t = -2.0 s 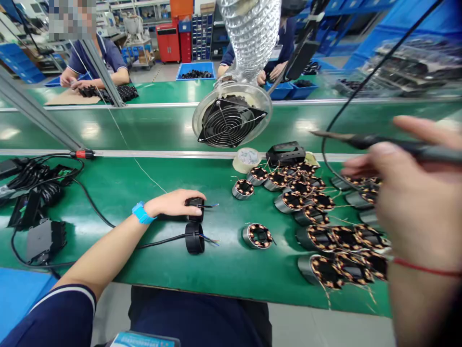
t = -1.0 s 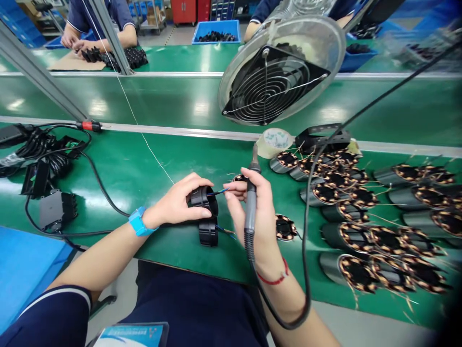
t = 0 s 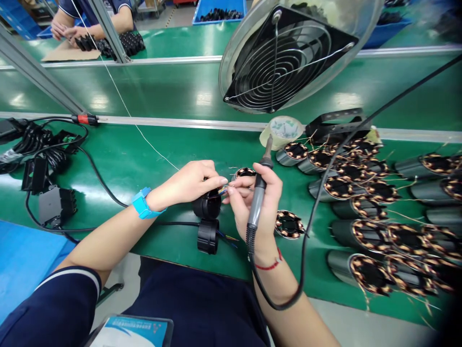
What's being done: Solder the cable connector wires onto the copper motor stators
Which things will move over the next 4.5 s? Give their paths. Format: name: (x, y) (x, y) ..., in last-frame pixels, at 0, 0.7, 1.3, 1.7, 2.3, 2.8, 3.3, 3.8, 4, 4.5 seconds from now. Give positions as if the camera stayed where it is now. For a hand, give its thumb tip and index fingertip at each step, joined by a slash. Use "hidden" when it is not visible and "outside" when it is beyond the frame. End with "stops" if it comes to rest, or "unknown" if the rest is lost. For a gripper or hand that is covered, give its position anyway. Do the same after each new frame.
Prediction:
grey soldering iron: (259, 190) (256, 191) (254, 188) (256, 197) (261, 214) (255, 213) (256, 213) (258, 211) (258, 213) (246, 187)
black round connector cap with cable: (208, 203) (197, 196) (193, 192) stops
copper-wound motor stator: (245, 175) (243, 178) (228, 179) stops
thin silver solder wire: (137, 126) (149, 128) (145, 127) (142, 129) (148, 134) (150, 135) (151, 135) (150, 135) (150, 134) (147, 132)
left hand: (227, 180)/(213, 196) (219, 182)/(219, 186) (210, 177)/(213, 182) (208, 177)/(211, 181) (206, 174)/(209, 180) stops
right hand: (227, 190)/(253, 167) (235, 187)/(249, 168) (240, 178)/(248, 160) unknown

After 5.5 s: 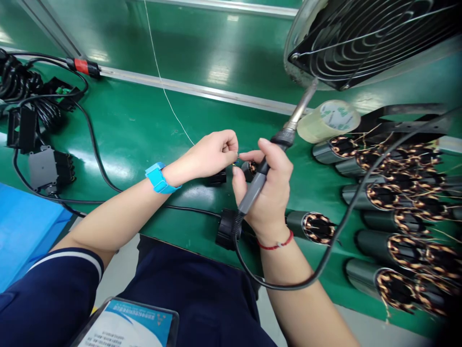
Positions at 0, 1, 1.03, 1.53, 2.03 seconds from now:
grey soldering iron: (263, 169) (285, 176) (285, 176) (283, 173) (288, 177)
black round connector cap with cable: (215, 177) (223, 184) stops
thin silver solder wire: (163, 89) (181, 78) (182, 78) (165, 86) (164, 83)
left hand: (235, 155)/(233, 157) (249, 167)/(245, 169) (250, 167)/(245, 170) (246, 166)/(243, 173) (236, 164)/(234, 175)
right hand: (235, 171)/(254, 141) (250, 169)/(276, 148) (251, 169)/(277, 148) (256, 167)/(276, 148) (261, 172)/(279, 147)

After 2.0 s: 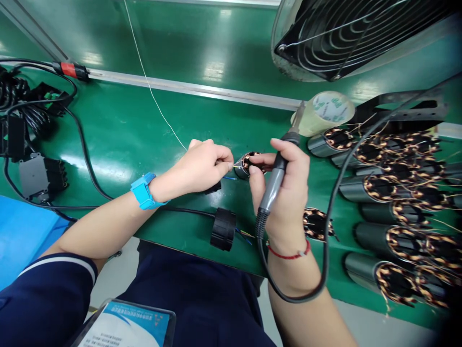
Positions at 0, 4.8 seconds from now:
thin silver solder wire: (148, 84) (155, 97)

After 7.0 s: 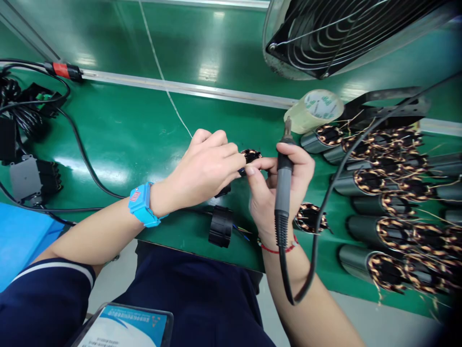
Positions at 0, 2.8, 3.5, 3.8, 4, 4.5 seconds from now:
grey soldering iron: (284, 175) (290, 222) (266, 169) (264, 171) (254, 161) (266, 168)
black round connector cap with cable: (223, 189) hidden hidden (211, 169) (207, 164) (216, 157)
copper-wound motor stator: (250, 160) (242, 161) (237, 161) (236, 161) (238, 160) (251, 170)
thin silver solder wire: (163, 82) (161, 99) (154, 86) (161, 78) (152, 82) (182, 74)
left hand: (241, 170)/(236, 172) (224, 154)/(227, 163) (223, 153)/(226, 161) (219, 145)/(228, 139) (220, 157)/(219, 143) (211, 176)/(232, 145)
right hand: (246, 168)/(274, 148) (259, 202)/(277, 186) (245, 166)/(252, 141) (246, 168)/(252, 143) (241, 169)/(241, 138) (249, 170)/(254, 140)

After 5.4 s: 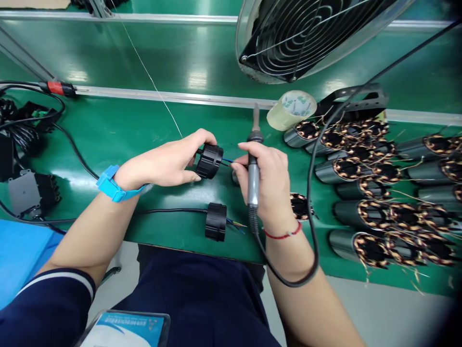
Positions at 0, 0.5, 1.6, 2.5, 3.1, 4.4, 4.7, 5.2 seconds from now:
grey soldering iron: (253, 169) (242, 167) (256, 170) (258, 169) (256, 172) (261, 169) (259, 172) (257, 170)
black round connector cap with cable: (209, 161) (207, 161) (215, 172) (223, 173) (222, 167) (222, 170) (191, 131) (191, 131)
copper-wound motor stator: (238, 173) hidden (236, 175) (239, 176) (238, 176) (239, 166) (216, 131) (216, 131)
thin silver solder wire: (154, 85) (156, 83) (141, 96) (141, 96) (141, 96) (141, 96) (141, 96) (116, 99)
left hand: (199, 179)/(215, 150) (196, 177)/(211, 150) (226, 162)/(223, 165) (234, 160)/(230, 168) (226, 161)/(223, 166) (230, 154)/(228, 164) (172, 122)/(177, 107) (157, 122)/(158, 128)
right hand: (235, 164)/(235, 146) (227, 164)/(225, 144) (238, 163)/(245, 143) (240, 164)/(250, 140) (240, 167)/(247, 143) (242, 164)/(253, 140) (240, 169)/(253, 141) (238, 171)/(245, 145)

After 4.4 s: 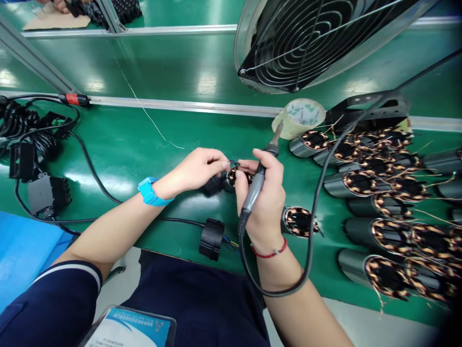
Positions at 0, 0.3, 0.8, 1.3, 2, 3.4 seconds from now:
grey soldering iron: (258, 181) (255, 184) (252, 182) (338, 247) (261, 213) (264, 200)
black round connector cap with cable: (214, 183) (188, 143) stops
black round connector cap with cable: (212, 239) (212, 239) (212, 239) (212, 239) (200, 199) (202, 198)
copper-wound motor stator: (235, 177) (215, 141) stops
copper-wound motor stator: (299, 222) (299, 222) (299, 222) (299, 222) (247, 184) (248, 185)
thin silver solder wire: (141, 105) (141, 105) (121, 110) (154, 101) (134, 105) (126, 80)
left hand: (228, 164)/(226, 173) (173, 130)/(178, 116) (159, 130)/(161, 136) (251, 242)/(241, 226) (205, 188)/(211, 193) (218, 188)/(212, 190)
right hand: (239, 175)/(250, 151) (237, 180)/(248, 153) (235, 182)/(240, 157) (308, 240)/(311, 202) (241, 207)/(245, 185) (227, 189)/(251, 159)

